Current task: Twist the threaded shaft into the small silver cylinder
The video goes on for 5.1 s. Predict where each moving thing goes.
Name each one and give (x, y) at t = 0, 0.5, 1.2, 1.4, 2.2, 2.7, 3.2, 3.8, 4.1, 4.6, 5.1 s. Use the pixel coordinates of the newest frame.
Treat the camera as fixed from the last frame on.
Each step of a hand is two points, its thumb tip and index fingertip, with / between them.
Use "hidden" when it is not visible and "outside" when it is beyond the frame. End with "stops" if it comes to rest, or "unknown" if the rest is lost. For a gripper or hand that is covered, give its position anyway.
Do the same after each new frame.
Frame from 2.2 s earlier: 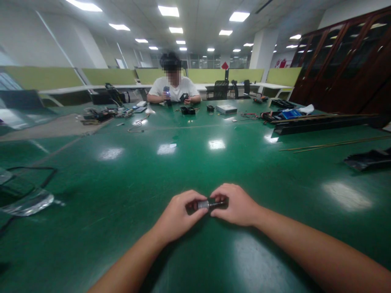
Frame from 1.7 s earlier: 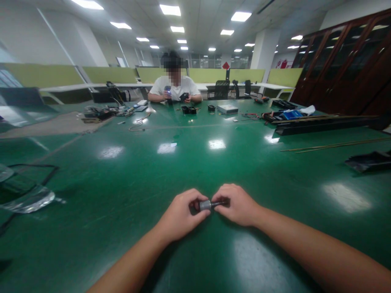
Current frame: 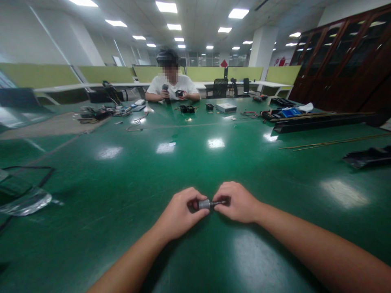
right hand: (216, 208)/(214, 205) (215, 208)/(215, 205) (217, 207)/(217, 205) (218, 207)/(218, 205) (220, 207)/(221, 205) (222, 206)/(223, 204) (225, 205)/(226, 203) (226, 204)/(227, 202) (227, 204)/(228, 201) (229, 202)/(230, 200) (214, 213)/(211, 206)

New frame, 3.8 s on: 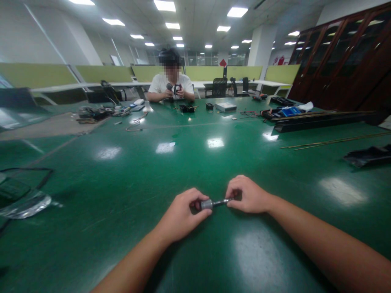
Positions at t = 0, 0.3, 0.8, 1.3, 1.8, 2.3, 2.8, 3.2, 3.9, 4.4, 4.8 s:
right hand: (229, 205)/(230, 202) (229, 204)/(230, 202) (231, 203)/(232, 200) (216, 214)/(214, 206) (217, 212)/(214, 206) (217, 210)/(216, 208) (218, 210)/(217, 208) (219, 210)/(218, 209) (222, 210)/(221, 208) (224, 210)/(223, 208) (225, 209)/(227, 207)

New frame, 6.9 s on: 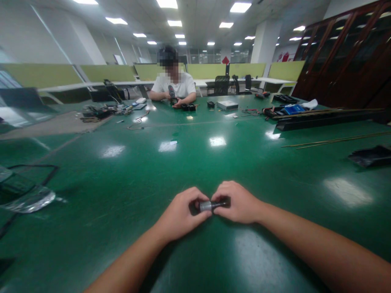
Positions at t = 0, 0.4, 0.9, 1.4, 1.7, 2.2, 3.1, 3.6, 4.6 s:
right hand: (216, 211)/(213, 206) (215, 212)/(214, 208) (217, 212)/(215, 209) (221, 211)/(220, 208) (223, 210)/(222, 207) (223, 210)/(224, 207) (230, 209)/(229, 205) (221, 212)/(222, 207) (214, 211)/(213, 207)

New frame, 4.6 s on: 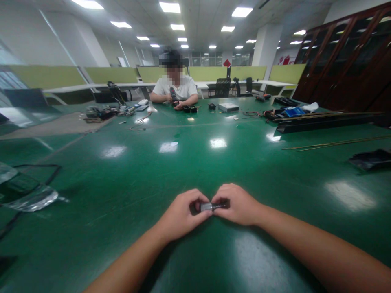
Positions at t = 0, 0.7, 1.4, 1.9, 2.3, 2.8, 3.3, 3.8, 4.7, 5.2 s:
right hand: (215, 212)/(213, 208) (218, 213)/(216, 211) (220, 213)/(219, 211) (223, 210)/(221, 207) (224, 209)/(223, 207) (226, 208)/(226, 205) (230, 204)/(230, 202) (223, 208)/(223, 205) (216, 214)/(212, 208) (219, 213)/(215, 211)

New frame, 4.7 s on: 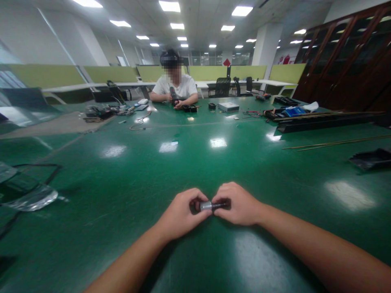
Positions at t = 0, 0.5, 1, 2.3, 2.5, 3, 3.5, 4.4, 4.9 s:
right hand: (216, 214)/(212, 207) (219, 213)/(215, 210) (220, 213)/(217, 211) (225, 209)/(221, 207) (225, 209)/(222, 207) (227, 206)/(225, 205) (232, 204)/(228, 203) (213, 213)/(211, 208) (216, 212)/(214, 208)

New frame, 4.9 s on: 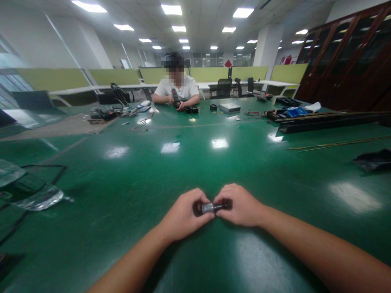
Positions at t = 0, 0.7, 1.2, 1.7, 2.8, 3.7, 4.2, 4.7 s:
right hand: (218, 213)/(216, 209) (218, 212)/(215, 210) (220, 212)/(217, 210) (221, 212)/(218, 211) (227, 207)/(226, 206) (233, 201)/(231, 199) (223, 209)/(222, 206) (220, 213)/(215, 205)

